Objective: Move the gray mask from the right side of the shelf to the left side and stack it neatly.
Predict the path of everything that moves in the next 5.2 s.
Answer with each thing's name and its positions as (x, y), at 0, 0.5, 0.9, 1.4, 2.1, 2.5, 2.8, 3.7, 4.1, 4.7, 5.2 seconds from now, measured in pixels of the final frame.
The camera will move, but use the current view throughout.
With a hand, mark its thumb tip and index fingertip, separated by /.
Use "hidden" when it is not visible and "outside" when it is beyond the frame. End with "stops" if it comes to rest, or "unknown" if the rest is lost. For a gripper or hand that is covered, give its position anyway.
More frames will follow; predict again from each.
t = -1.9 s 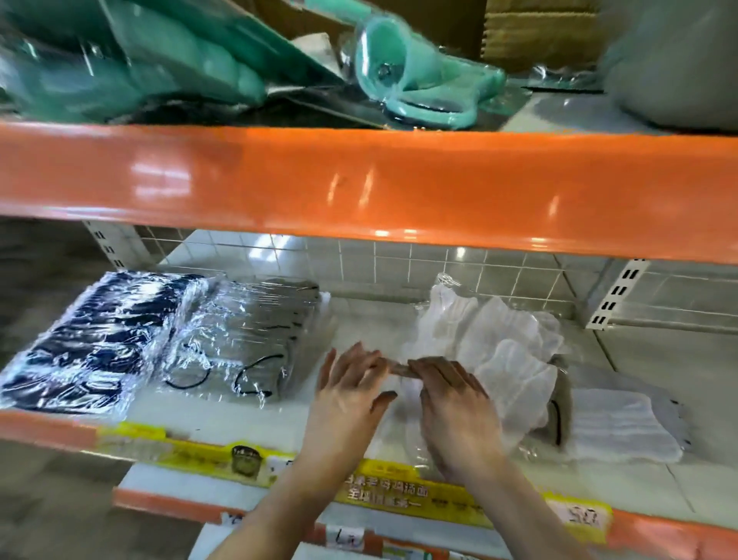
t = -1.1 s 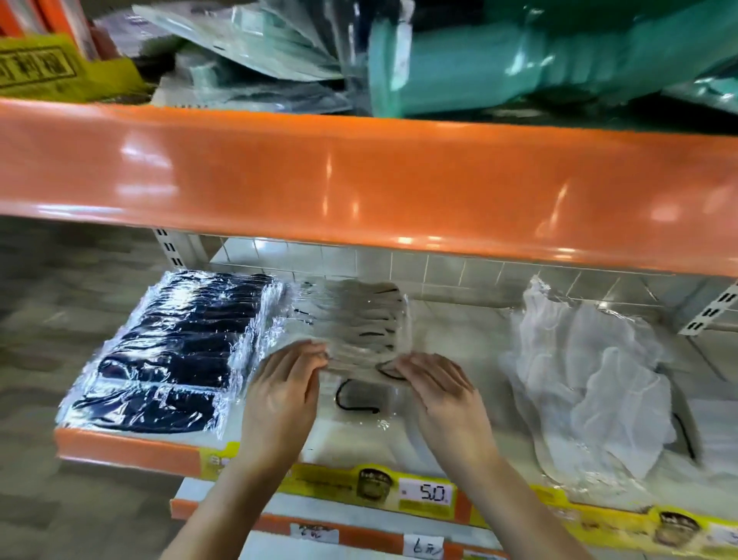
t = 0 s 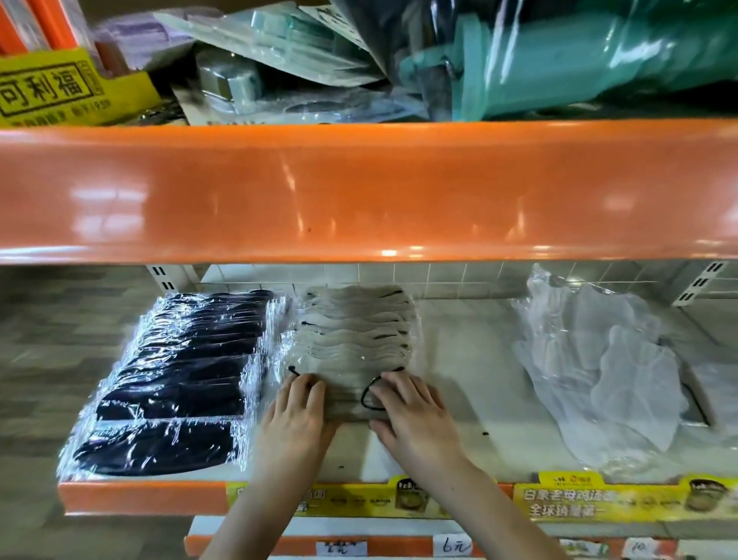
gray mask in clear wrapper: (693, 398) (693, 398) (693, 398) (693, 398) (693, 398) (693, 398) (682, 378) (734, 370) outside (660, 361) (514, 374)
bunch of wrapped white masks: (605, 367) (605, 367) (605, 367) (605, 367) (602, 356) (612, 351) (605, 349) (607, 357) (600, 365) stops
left hand: (340, 422)/(320, 395) (409, 413)/(402, 393) (542, 419)/(537, 401) (700, 432)/(664, 411) (630, 375)/(617, 364) (654, 373)/(634, 378) (625, 379)/(634, 402) (678, 420)/(654, 405) (721, 394)/outside (576, 371)/(575, 348) (450, 383)/(447, 361)
right hand: (370, 435)/(375, 400) (427, 413)/(411, 407) (571, 406)/(557, 388) (708, 416)/(689, 387) (673, 392)/(663, 383) (703, 403)/(654, 380) (702, 415)/(665, 387) outside outside (690, 378)/(710, 381) (559, 383)/(586, 319)

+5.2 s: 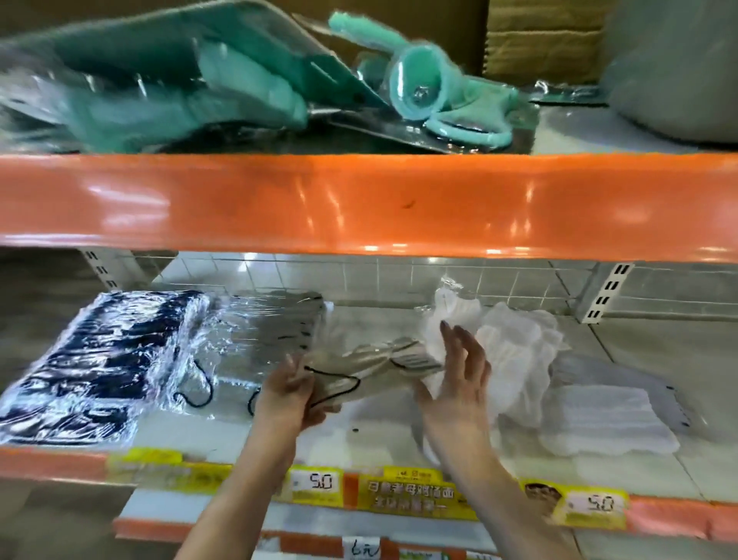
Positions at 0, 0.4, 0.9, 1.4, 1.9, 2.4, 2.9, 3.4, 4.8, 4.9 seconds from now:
gray mask in clear wrapper: (369, 372) (256, 378) (222, 393) (234, 393) (248, 385) (238, 395) stops
bunch of wrapped white masks: (498, 364) (498, 364) (498, 364) (498, 364) (498, 364) (498, 364) (498, 364) (488, 354) (467, 353) (467, 353)
left hand: (312, 377)/(312, 357) (209, 372)/(212, 358) (169, 383)/(173, 348) (223, 427)/(240, 402) (240, 411)/(241, 399) (309, 399)/(319, 384) (444, 422)/(451, 403) (504, 438)/(474, 392) (435, 363)/(439, 376) (434, 363)/(438, 375)
right hand: (416, 383)/(437, 324) (308, 393)/(298, 382) (259, 430)/(248, 416) (243, 415)/(259, 415) (269, 428)/(287, 387) (345, 381)/(338, 375) (486, 395)/(481, 377) (521, 388)/(524, 371) (488, 373)/(478, 348) (496, 384)/(483, 362)

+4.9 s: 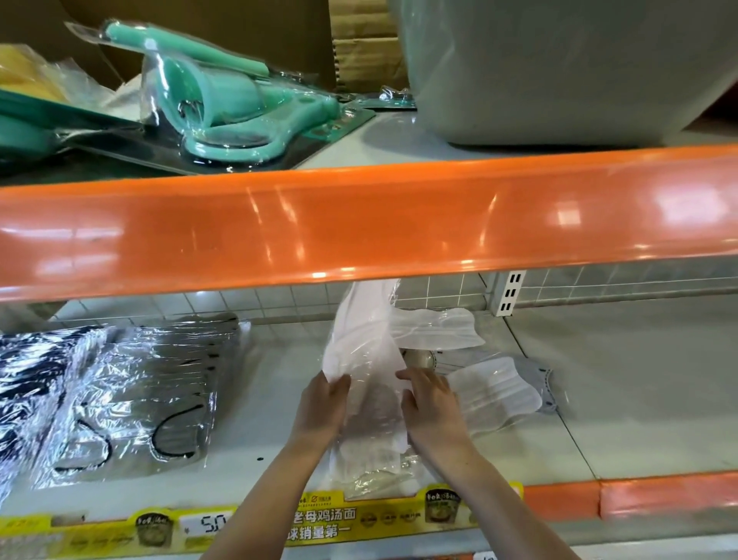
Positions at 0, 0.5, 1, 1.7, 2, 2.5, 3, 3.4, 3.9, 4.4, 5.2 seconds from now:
black mask in clear wrapper: (502, 364) (494, 364) (497, 367) (489, 337) (447, 350) (437, 410) (361, 428) (357, 416) (346, 426) (297, 392) (97, 411)
bunch of wrapped white masks: (367, 364) (373, 366) (376, 360) (381, 368) stops
white mask in clear wrapper: (490, 395) (528, 400) (539, 398) (535, 421) (535, 421) (535, 421) (535, 421) (498, 407) (424, 397) stops
left hand: (344, 376)/(349, 388) (386, 404)/(376, 358) (375, 401)/(373, 375) (421, 413)/(401, 370) (433, 381)/(396, 346) (334, 356)/(340, 356) (325, 397)/(331, 391) (320, 401)/(324, 388) (311, 414)/(318, 395) (282, 399)/(289, 378) (88, 425)/(124, 395)
right hand: (406, 390)/(395, 369) (466, 391)/(466, 381) (451, 376)/(473, 355) (509, 333)/(485, 324) (495, 339)/(475, 335) (433, 360)/(421, 361) (430, 368)/(425, 354) (439, 384)/(468, 370) (431, 359)/(423, 357) (305, 437)/(331, 402) (155, 432)/(146, 391)

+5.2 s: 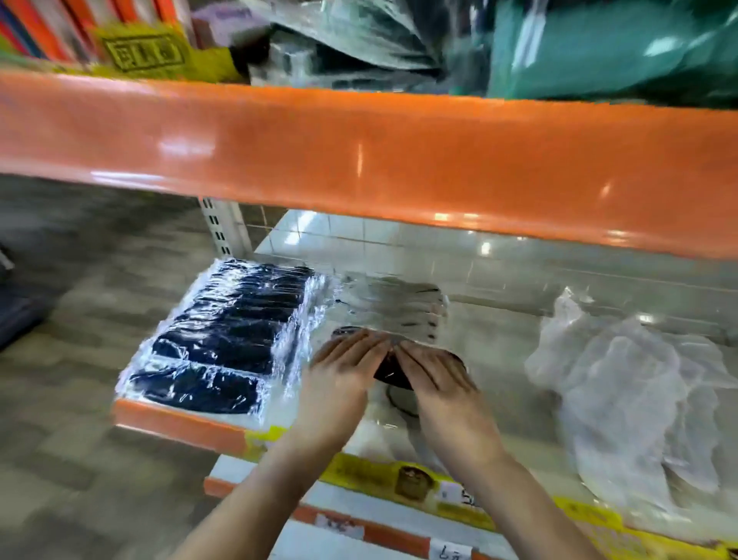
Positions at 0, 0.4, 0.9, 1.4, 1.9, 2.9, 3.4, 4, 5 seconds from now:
black mask in clear wrapper: (392, 360) (227, 384) (208, 377) (215, 374) (198, 386) stops
bunch of wrapped white masks: (623, 398) (623, 398) (623, 398) (623, 398) (623, 398) (609, 375) (603, 374) (622, 377) (599, 361)
left hand: (369, 369)/(390, 347) (194, 382)/(218, 353) (191, 399)/(203, 348) (193, 378)/(206, 349) (351, 386)/(359, 366) (653, 444)/(630, 376) (629, 375)/(600, 380) (656, 397)/(634, 391) (655, 418)/(619, 375)
right hand: (423, 392)/(402, 348) (251, 395)/(226, 362) (202, 403)/(224, 387) (207, 398)/(217, 390) (366, 380)/(367, 362) (688, 432)/(676, 414) (675, 424)/(678, 403) (681, 408)/(646, 405) (676, 387)/(657, 386)

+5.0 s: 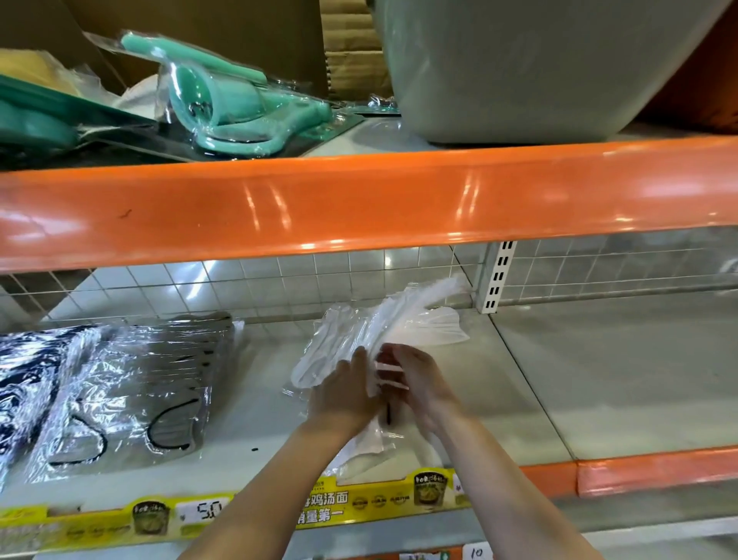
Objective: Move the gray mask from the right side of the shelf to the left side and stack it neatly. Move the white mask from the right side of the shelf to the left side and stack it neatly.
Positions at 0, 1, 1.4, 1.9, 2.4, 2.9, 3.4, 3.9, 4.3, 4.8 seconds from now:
gray mask in clear wrapper: hidden (386, 364) (425, 364) (452, 326) (376, 373) (330, 379) (262, 356) (146, 416) (119, 435) (123, 429)
bunch of wrapped white masks: (363, 346) (348, 337) (358, 334) (390, 369) (412, 374) stops
left hand: (384, 383)/(363, 355) (336, 363)/(337, 355) (340, 364)/(345, 360) (444, 404)/(419, 366) (361, 363)/(377, 360) (303, 369)/(299, 347) (226, 389)/(262, 369) (115, 441)/(142, 414) (96, 479)/(125, 442) (94, 471)/(114, 443)
right hand: (391, 353)/(376, 357) (383, 387)/(376, 373) (454, 361)/(447, 363) (481, 312)/(471, 299) (398, 359)/(392, 358) (366, 364)/(388, 308) (296, 360)/(314, 333) (164, 447)/(166, 430) (139, 451)/(150, 442) (147, 473)/(152, 430)

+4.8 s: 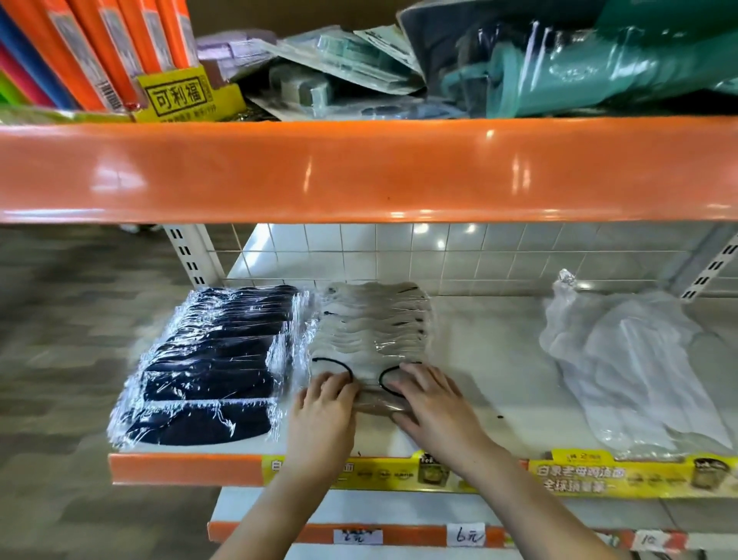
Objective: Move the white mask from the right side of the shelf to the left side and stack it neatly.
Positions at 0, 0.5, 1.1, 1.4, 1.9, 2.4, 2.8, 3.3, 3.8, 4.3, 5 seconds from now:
gray mask in clear wrapper: hidden hidden hidden hidden (661, 346) (659, 333) (652, 317) (584, 325) (479, 376) (381, 382) (383, 388)
bunch of wrapped white masks: (617, 364) (617, 364) (617, 364) (609, 344) (640, 353) (658, 356) (651, 362) stops
left hand: (348, 420)/(355, 397) (410, 411)/(416, 392) (560, 379)/(549, 343) (574, 360)/(560, 335) (598, 363)/(585, 355) (560, 357)/(581, 354) (567, 361)/(580, 355) (540, 371)/(550, 367) (416, 384)/(423, 382) (354, 400)/(347, 376) (371, 415)/(379, 382)
right hand: (393, 428)/(391, 389) (436, 388)/(427, 382) (563, 377)/(582, 334) (592, 380)/(597, 334) (654, 359)/(650, 349) (663, 358)/(653, 348) (618, 360)/(601, 334) (578, 360)/(576, 348) (504, 378)/(486, 361) (407, 420)/(391, 408) (398, 406)/(394, 398)

